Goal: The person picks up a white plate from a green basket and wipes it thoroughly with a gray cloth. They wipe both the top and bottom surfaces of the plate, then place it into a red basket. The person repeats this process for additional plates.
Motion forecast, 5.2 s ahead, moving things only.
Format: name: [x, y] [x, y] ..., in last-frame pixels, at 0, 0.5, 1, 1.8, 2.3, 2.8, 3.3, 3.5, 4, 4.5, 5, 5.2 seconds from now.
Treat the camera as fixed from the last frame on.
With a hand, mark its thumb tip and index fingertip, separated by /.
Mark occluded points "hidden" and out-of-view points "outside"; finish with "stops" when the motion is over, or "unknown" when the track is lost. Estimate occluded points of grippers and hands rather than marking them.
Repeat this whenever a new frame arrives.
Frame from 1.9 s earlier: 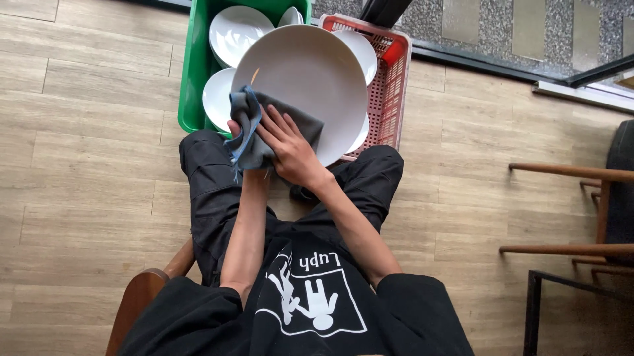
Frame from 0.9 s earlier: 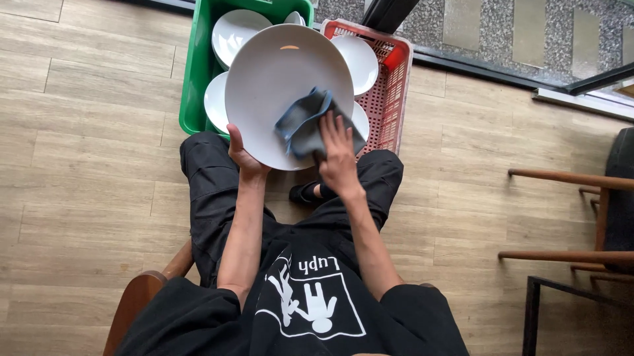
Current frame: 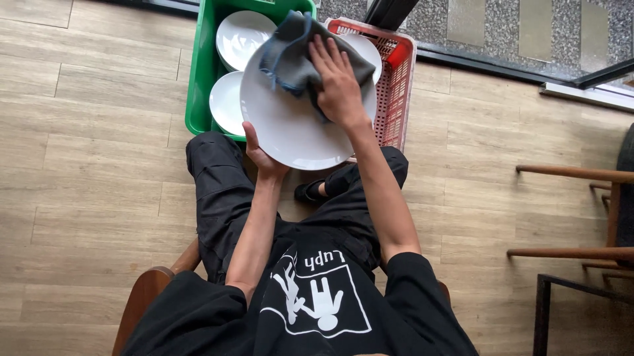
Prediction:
large white plate: [308, 99] [287, 95] [315, 100] [307, 99] [296, 96] [310, 100] [303, 99] [291, 97] [316, 103] [295, 95] [291, 94] [307, 100]
gray cloth with blue trim: [311, 61] [308, 132] [270, 98] [342, 78] [291, 141] [282, 66] [336, 88] [317, 128] [276, 95] [325, 74] [291, 146] [279, 143]
left hand: [245, 125]/[269, 97] [223, 127]/[249, 96] [250, 129]/[273, 105] [258, 132]/[264, 104] [245, 128]/[258, 100] [256, 137]/[266, 102] [258, 141]/[262, 101] [254, 138]/[259, 105] [247, 132]/[276, 109] [238, 127]/[254, 97] [229, 129]/[261, 104] [240, 135]/[272, 116]
right hand: [320, 81]/[311, 42] [309, 154]/[307, 121] [276, 117]/[255, 85] [346, 103]/[349, 66] [286, 165]/[287, 131] [282, 87]/[279, 48] [339, 112]/[339, 75] [320, 151]/[320, 117] [284, 112]/[269, 77] [332, 97]/[329, 60] [296, 173]/[292, 139] [286, 166]/[266, 131]

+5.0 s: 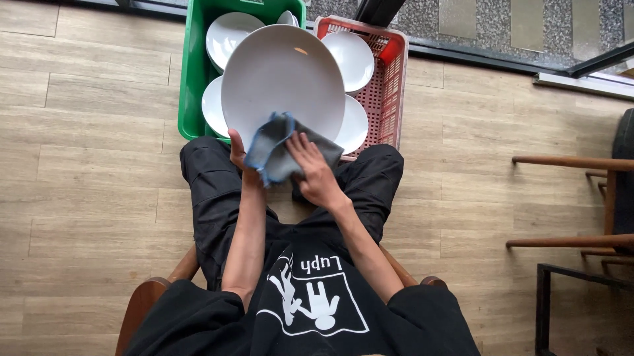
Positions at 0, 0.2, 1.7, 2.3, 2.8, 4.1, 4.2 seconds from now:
large white plate: [283, 96] [300, 101] [284, 99] [308, 111] [308, 111] [290, 98] [292, 96]
gray cloth with blue trim: [285, 148] [273, 146] [282, 139] [305, 50] [325, 61] [333, 108] [337, 104]
left hand: [222, 134]/[253, 107] [233, 139]/[265, 119] [218, 128]/[255, 105] [259, 135]/[274, 107] [254, 134]/[274, 108] [228, 140]/[245, 111] [235, 139]/[250, 109]
right hand: [291, 175]/[286, 141] [281, 168]/[259, 134] [284, 162]/[277, 127] [308, 55]/[314, 14] [310, 64]/[327, 22] [335, 104]/[336, 116] [341, 97]/[342, 109]

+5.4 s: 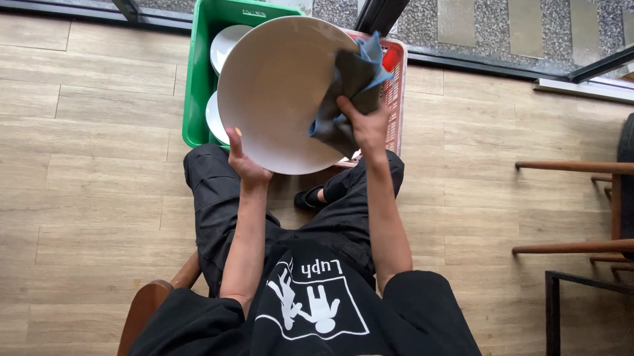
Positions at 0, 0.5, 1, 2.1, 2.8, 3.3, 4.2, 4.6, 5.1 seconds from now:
large white plate: [293, 95] [304, 90] [311, 106] [307, 91] [307, 112] [294, 102] [305, 97] [299, 98] [298, 100]
gray cloth with blue trim: [352, 93] [365, 95] [357, 82] [360, 98] [353, 90] [342, 112] [352, 78] [348, 79] [350, 112]
left hand: [218, 127]/[245, 106] [225, 127]/[255, 105] [253, 131]/[261, 113] [220, 127]/[262, 102] [250, 137]/[254, 108] [242, 147]/[244, 115] [255, 135]/[260, 112] [252, 140]/[249, 115] [249, 143]/[247, 113]
right hand: [334, 98]/[350, 94] [353, 96]/[362, 94] [350, 89]/[353, 85] [351, 96]/[370, 82] [342, 106]/[352, 90] [337, 115]/[340, 116] [350, 85]/[353, 85] [340, 89]/[342, 72] [343, 113]/[349, 109]

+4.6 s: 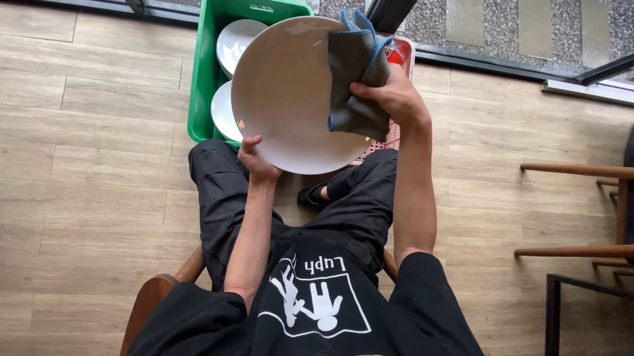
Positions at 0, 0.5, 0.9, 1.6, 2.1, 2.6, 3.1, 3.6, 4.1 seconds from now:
large white plate: [308, 95] [307, 97] [307, 88] [325, 112] [311, 99] [308, 91] [325, 81] [317, 99] [296, 81]
gray cloth with blue trim: [359, 77] [358, 110] [339, 131] [379, 88] [364, 99] [339, 136] [385, 88] [368, 75] [339, 115]
left hand: [259, 136]/[256, 111] [256, 140]/[254, 109] [269, 140]/[263, 118] [266, 126]/[286, 109] [261, 141]/[262, 112] [279, 143]/[270, 116] [243, 125]/[270, 97] [255, 121]/[265, 103] [244, 128]/[257, 104]
right hand: [349, 87]/[352, 70] [352, 111]/[358, 107] [343, 124]/[336, 125] [365, 91]/[378, 95] [355, 98]/[362, 97] [345, 129]/[340, 131] [381, 78]/[381, 86] [363, 82]/[364, 78] [332, 119]/[332, 124]

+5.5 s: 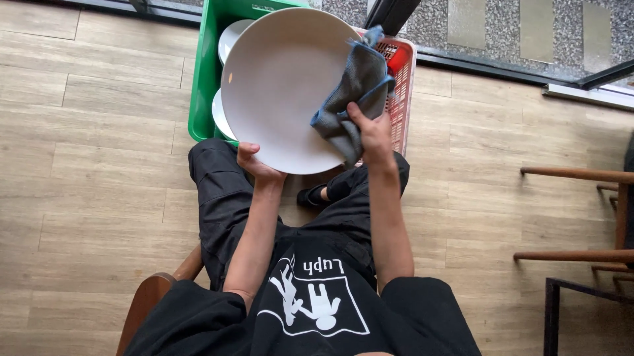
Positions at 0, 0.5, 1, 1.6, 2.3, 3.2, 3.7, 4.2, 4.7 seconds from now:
large white plate: [298, 91] [297, 86] [324, 111] [310, 88] [320, 82] [306, 82] [319, 82] [319, 102] [302, 91]
gray cloth with blue trim: [355, 97] [336, 126] [374, 92] [364, 97] [368, 104] [351, 113] [362, 111] [372, 86] [357, 103]
left hand: [253, 146]/[250, 104] [260, 149]/[252, 109] [259, 117]/[277, 104] [251, 120]/[262, 103] [234, 120]/[267, 95] [243, 125]/[261, 102] [237, 115]/[266, 91] [264, 122]/[265, 122] [239, 123]/[251, 104]
right hand: [347, 100]/[352, 103] [333, 121]/[331, 122] [361, 100]/[372, 100] [356, 101]/[362, 98] [359, 106]/[363, 105] [343, 112]/[342, 117] [358, 114]/[360, 110] [359, 97]/[371, 95] [349, 112]/[355, 108]

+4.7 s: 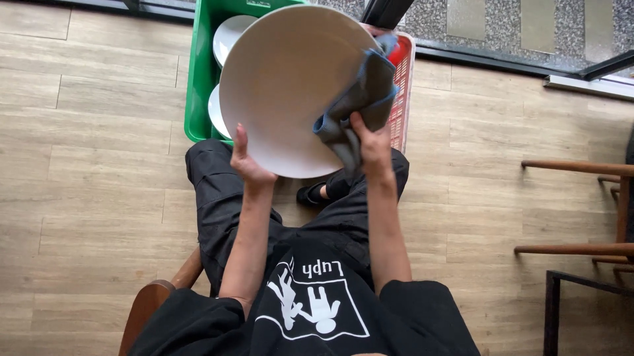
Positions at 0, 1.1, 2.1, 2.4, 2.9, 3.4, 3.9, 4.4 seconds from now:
large white plate: [300, 91] [309, 100] [325, 106] [314, 113] [298, 83] [321, 93] [315, 91] [339, 134]
gray cloth with blue trim: [357, 103] [365, 96] [384, 98] [368, 95] [345, 113] [358, 121] [381, 126] hidden
left hand: [236, 126]/[248, 106] [255, 133]/[255, 116] [235, 115]/[267, 95] [236, 112]/[262, 101] [236, 126]/[251, 100] [269, 114]/[280, 105] [275, 114]/[266, 137] [317, 156]/[331, 147]
right hand: [348, 112]/[354, 107] [350, 112]/[364, 96] [372, 104]/[378, 110] [356, 100]/[366, 107] [340, 117]/[337, 125] [356, 119]/[355, 121] [401, 117]/[394, 129] [390, 135]/[383, 125]

